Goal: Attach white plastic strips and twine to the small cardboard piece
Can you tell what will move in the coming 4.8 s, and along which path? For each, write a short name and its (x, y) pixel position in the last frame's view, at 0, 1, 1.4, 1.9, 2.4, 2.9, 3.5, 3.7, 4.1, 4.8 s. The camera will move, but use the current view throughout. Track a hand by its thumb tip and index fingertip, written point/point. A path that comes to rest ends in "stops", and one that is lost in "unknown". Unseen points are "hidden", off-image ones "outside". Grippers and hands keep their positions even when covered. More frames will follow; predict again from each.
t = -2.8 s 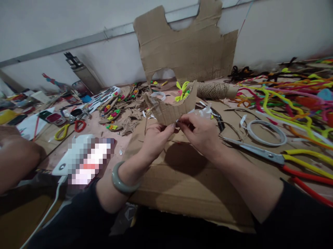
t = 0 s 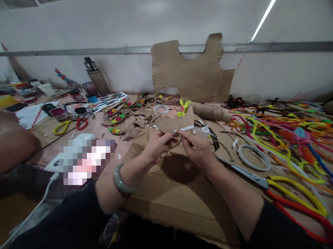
small decorated cardboard cutout: (174, 124) (177, 129) (177, 129) (176, 130) stops
left hand: (176, 133)/(177, 134) (178, 138)/(180, 141) (177, 139)/(178, 144) (177, 138)/(179, 144) (179, 140)/(180, 144) (178, 141)/(181, 142) stops
right hand: (183, 138)/(175, 133) (181, 136)/(178, 138) stops

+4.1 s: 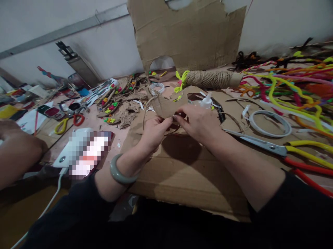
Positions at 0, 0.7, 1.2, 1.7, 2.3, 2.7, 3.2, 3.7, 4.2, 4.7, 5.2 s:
left hand: (176, 119)/(178, 119) (175, 119)/(178, 120) (177, 119)/(179, 118) (175, 118)/(178, 119) (176, 119)/(177, 126) (176, 118)/(178, 122) (175, 119)/(177, 125) (175, 118)/(178, 123) (176, 119)/(177, 126) (175, 117)/(178, 121) (174, 116)/(175, 117)
right hand: (176, 115)/(177, 114) (175, 116)/(177, 116) (180, 114)/(177, 114) (177, 116)/(176, 117) (179, 119)/(177, 119) (179, 117)/(175, 118) (180, 118)/(177, 119) (178, 116)/(175, 117) (180, 118)/(178, 119) (181, 117)/(178, 119) (175, 117)/(169, 116)

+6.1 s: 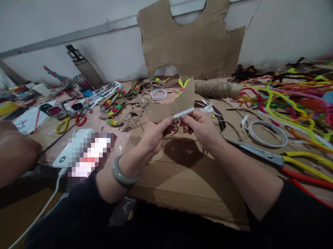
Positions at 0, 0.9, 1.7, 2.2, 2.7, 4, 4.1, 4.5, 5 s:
small decorated cardboard cutout: (170, 110) (173, 111) (173, 111) (170, 109) (181, 104) (178, 105) stops
left hand: (176, 117)/(174, 120) (177, 120)/(175, 121) (176, 120)/(174, 122) (173, 117)/(171, 121) (167, 111)/(163, 115) (176, 118)/(171, 118) (176, 117)/(171, 118) (172, 116)/(173, 117) (176, 119)/(175, 121)
right hand: (180, 115)/(183, 119) (180, 115)/(186, 120) (180, 115)/(184, 120) (187, 107)/(183, 119) (194, 104)/(194, 110) (175, 123)/(176, 119) (174, 124)/(176, 120) stops

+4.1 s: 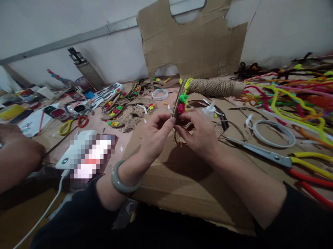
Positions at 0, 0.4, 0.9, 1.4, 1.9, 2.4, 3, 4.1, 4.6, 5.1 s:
small decorated cardboard cutout: (178, 105) (178, 105) (179, 106) (180, 110) (181, 109) (187, 112) (175, 92) (176, 89) (176, 91) (177, 92)
left hand: (176, 118)/(172, 119) (173, 117)/(174, 118) (177, 120)/(175, 122) (179, 127)/(181, 127) (176, 126)/(180, 123) (172, 123)/(179, 121) (178, 121)/(176, 126) stops
right hand: (175, 125)/(177, 120) (174, 126)/(178, 121) (176, 127)/(178, 121) (178, 120)/(182, 119) (177, 118)/(179, 118) (181, 113)/(178, 126) (176, 118)/(174, 123) (177, 117)/(175, 117) (176, 116)/(173, 118) (178, 114)/(173, 120)

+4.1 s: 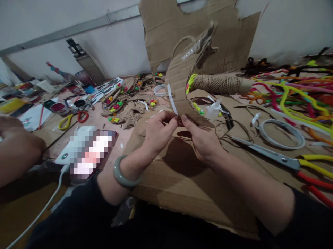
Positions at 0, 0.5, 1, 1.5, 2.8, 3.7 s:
small decorated cardboard cutout: (180, 84) (181, 86) (182, 87) (181, 87) (180, 98) (153, 95)
left hand: (177, 118)/(178, 121) (178, 118)/(178, 123) (179, 118)/(178, 122) (178, 118)/(179, 123) (177, 111)/(175, 120) (143, 93)/(139, 94)
right hand: (180, 114)/(178, 114) (180, 113)/(176, 115) (182, 111)/(175, 117) (181, 113)/(175, 115) (185, 109)/(178, 124) (236, 83)/(214, 102)

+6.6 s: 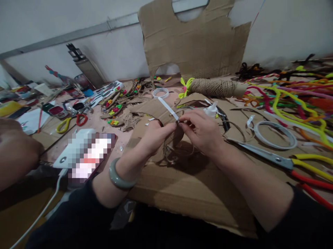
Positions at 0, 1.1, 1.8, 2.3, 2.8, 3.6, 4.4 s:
right hand: (181, 123)/(178, 124) (182, 122)/(181, 125) (186, 123)/(185, 126) (183, 122)/(183, 125) (186, 123)/(185, 126) (186, 123)/(185, 126) (183, 125)/(183, 128)

